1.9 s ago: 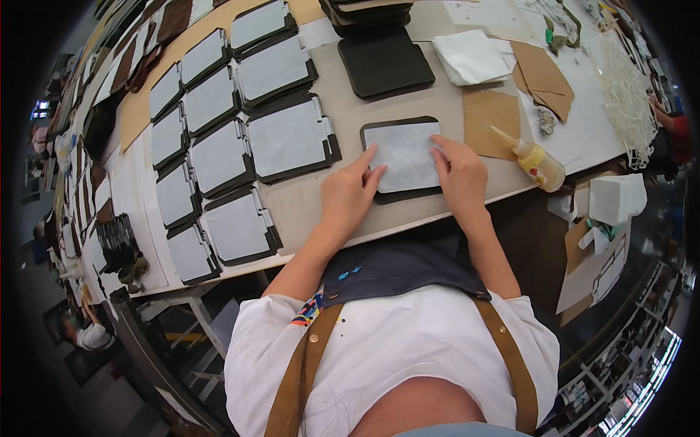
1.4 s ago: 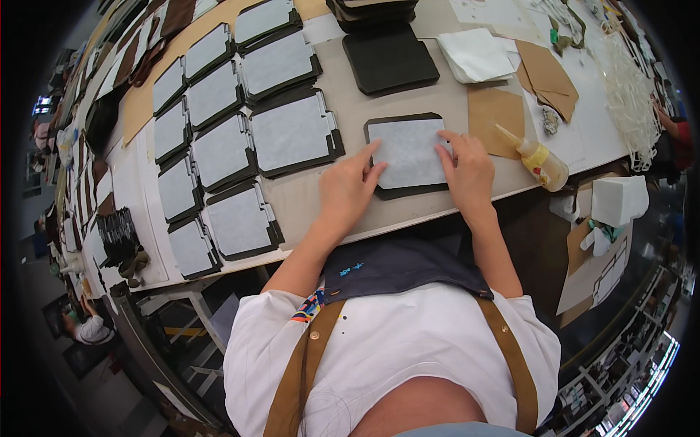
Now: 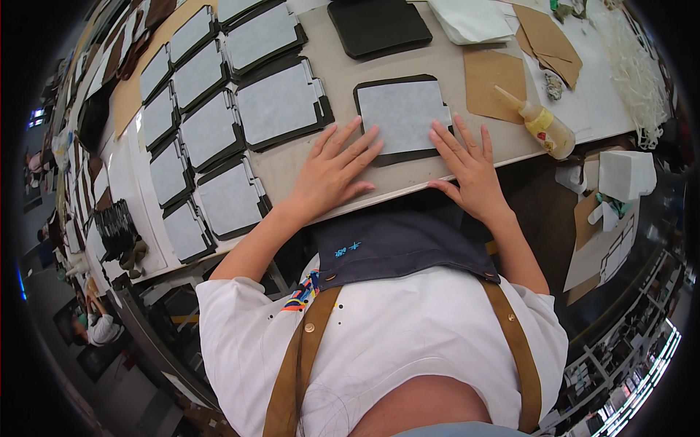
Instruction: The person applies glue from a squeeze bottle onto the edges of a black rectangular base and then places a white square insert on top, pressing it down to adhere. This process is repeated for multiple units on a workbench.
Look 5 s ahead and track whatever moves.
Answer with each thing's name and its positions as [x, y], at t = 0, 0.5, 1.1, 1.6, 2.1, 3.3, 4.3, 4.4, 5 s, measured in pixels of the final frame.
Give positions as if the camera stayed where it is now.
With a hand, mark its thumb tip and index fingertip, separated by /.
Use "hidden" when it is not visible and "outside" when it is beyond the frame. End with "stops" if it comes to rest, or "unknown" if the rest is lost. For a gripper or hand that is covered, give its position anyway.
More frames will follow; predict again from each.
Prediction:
black base with white insert: [402, 118] [402, 118] [402, 118] [402, 118] [402, 118] [238, 70] hidden hidden hidden
right hand: [431, 185]/[433, 134] [433, 170]/[450, 111] [427, 190]/[430, 151] [441, 84]/[438, 74] [441, 81]/[442, 80] [452, 110]/[455, 94] [566, 136]/[578, 118] [560, 137]/[574, 130] [551, 133]/[572, 114]

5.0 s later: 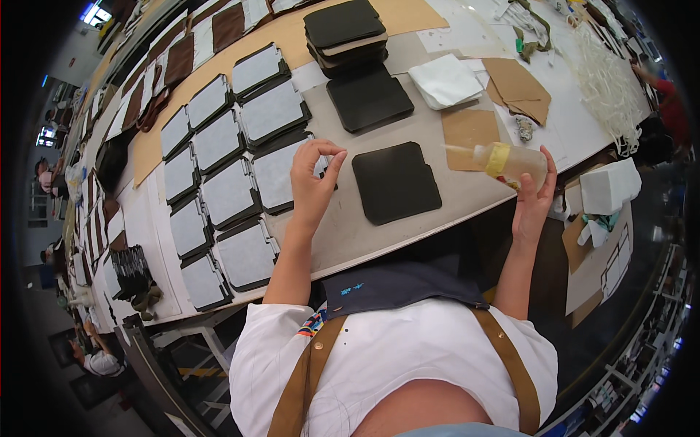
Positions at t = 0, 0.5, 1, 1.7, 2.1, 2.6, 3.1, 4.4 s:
glue squeeze bottle with yellow band: [510, 164] [473, 169] [473, 169] [449, 176] [414, 182] [409, 148] [405, 145] [473, 121]
right hand: [523, 173]/[542, 150] [477, 177]/[506, 155] [476, 178]/[505, 156] [449, 187]/[482, 159] [412, 197]/[444, 161] [423, 160]/[438, 111] [419, 152]/[423, 105] [491, 119]/[494, 98]

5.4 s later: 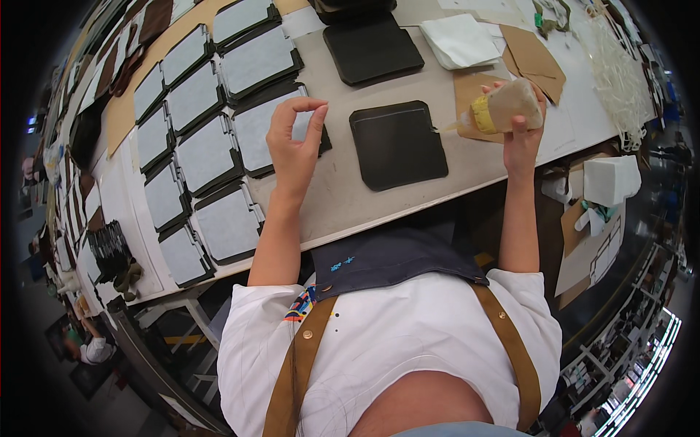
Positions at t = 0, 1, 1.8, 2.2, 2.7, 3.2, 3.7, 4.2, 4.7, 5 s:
glue squeeze bottle with yellow band: [502, 110] [501, 128] [503, 204] [485, 217] [436, 220] [534, 159] [527, 154] stops
white square insert sheet: hidden hidden hidden hidden hidden hidden hidden [450, 37] [543, 31] [501, 44]
right hand: [519, 117]/[520, 81] [518, 137]/[517, 94] [513, 215]/[534, 195] [480, 232]/[520, 212] [424, 244]/[474, 212] [555, 179]/[552, 161] [447, 64]/[454, 56] [455, 50]/[460, 50] [556, 38]/[558, 37] [495, 77]/[521, 36]

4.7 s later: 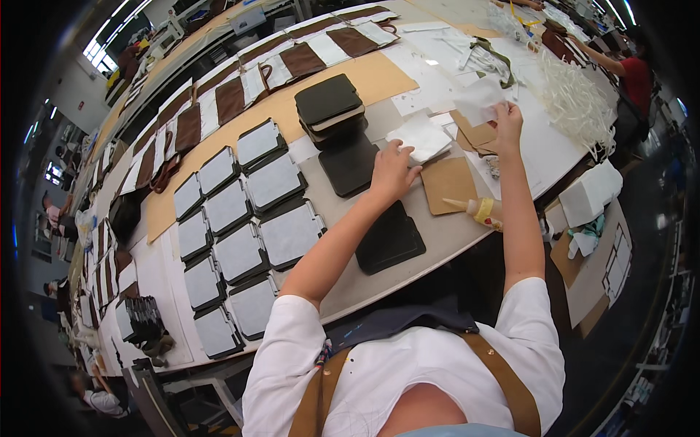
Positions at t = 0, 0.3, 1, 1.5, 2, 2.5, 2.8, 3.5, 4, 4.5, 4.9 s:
white square insert sheet: [480, 101] [428, 137] [395, 220] [386, 236] stops
left hand: [417, 168]/[409, 147] [416, 143]/[434, 143] [372, 214]/[373, 206] [369, 259]/[362, 233] [369, 259]/[360, 239] [369, 258]/[360, 239] [369, 259]/[359, 238] [358, 261]/[348, 238] [374, 264]/[348, 228] [377, 297]/[365, 255] [367, 287]/[354, 249]
right hand: [492, 100]/[495, 98] [435, 163]/[438, 125] [417, 212]/[418, 205] [406, 226]/[413, 223] [403, 226]/[410, 221] [403, 226]/[405, 210] [405, 226]/[401, 215] [409, 223]/[411, 202] [401, 249]/[411, 199] [413, 290]/[411, 242] [413, 255]/[418, 218]

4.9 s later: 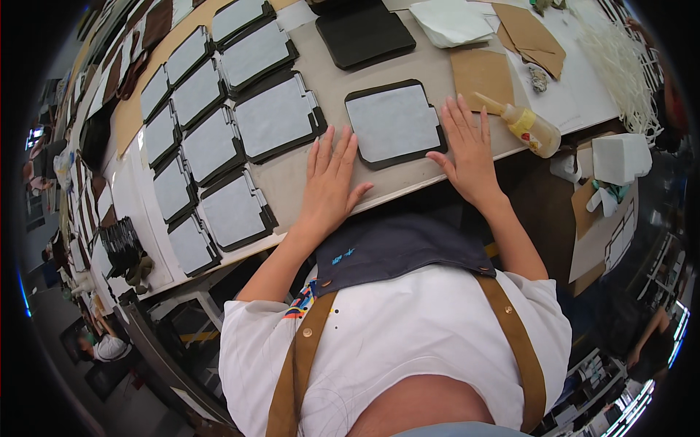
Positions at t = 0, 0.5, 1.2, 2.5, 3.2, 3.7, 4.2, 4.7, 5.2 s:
glue squeeze bottle with yellow band: [532, 130] [532, 130] [532, 130] [540, 117] [576, 133] [499, 118] [485, 114] [477, 113] [441, 116]
black rectangular base: [395, 123] [395, 123] [287, 124] hidden hidden hidden hidden hidden hidden
white square insert sheet: [394, 123] [394, 123] [288, 124] hidden hidden hidden hidden hidden hidden
left hand: [366, 184]/[355, 136] [351, 169]/[345, 139] [258, 130]/[259, 130] [355, 108]/[346, 108] [464, 148]/[457, 117] [348, 90]/[340, 91] [336, 94]/[327, 98] stops
right hand: [429, 152]/[442, 108] [403, 162]/[404, 150] [429, 149]/[429, 135] [547, 127]/[575, 109] [575, 139]/[598, 144] [499, 129]/[533, 106] [484, 125]/[519, 101] [475, 125]/[510, 100] [437, 129]/[473, 95]

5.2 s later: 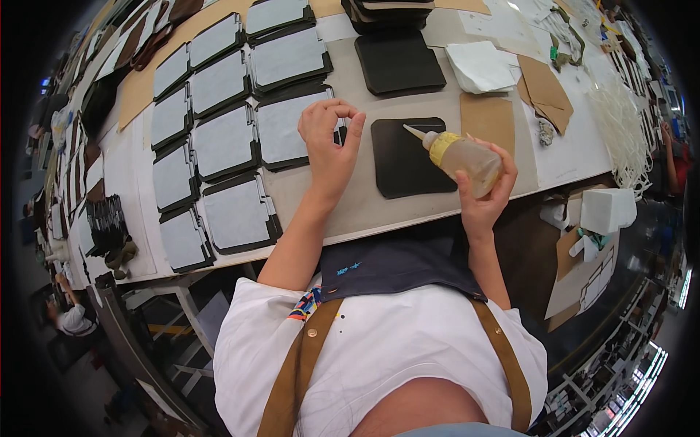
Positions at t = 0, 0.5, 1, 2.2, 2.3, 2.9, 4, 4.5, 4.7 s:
glue squeeze bottle with yellow band: [462, 160] [439, 146] [438, 118] [513, 124] [514, 123] [510, 127] [518, 154] [515, 159] [517, 163]
right hand: [455, 170]/[492, 145] [437, 161]/[473, 122] [449, 125]/[465, 80] [536, 129]/[539, 105] [534, 128]/[539, 104] [521, 131]/[533, 101] [526, 164]/[540, 125] [524, 170]/[535, 128] [525, 175]/[536, 133]

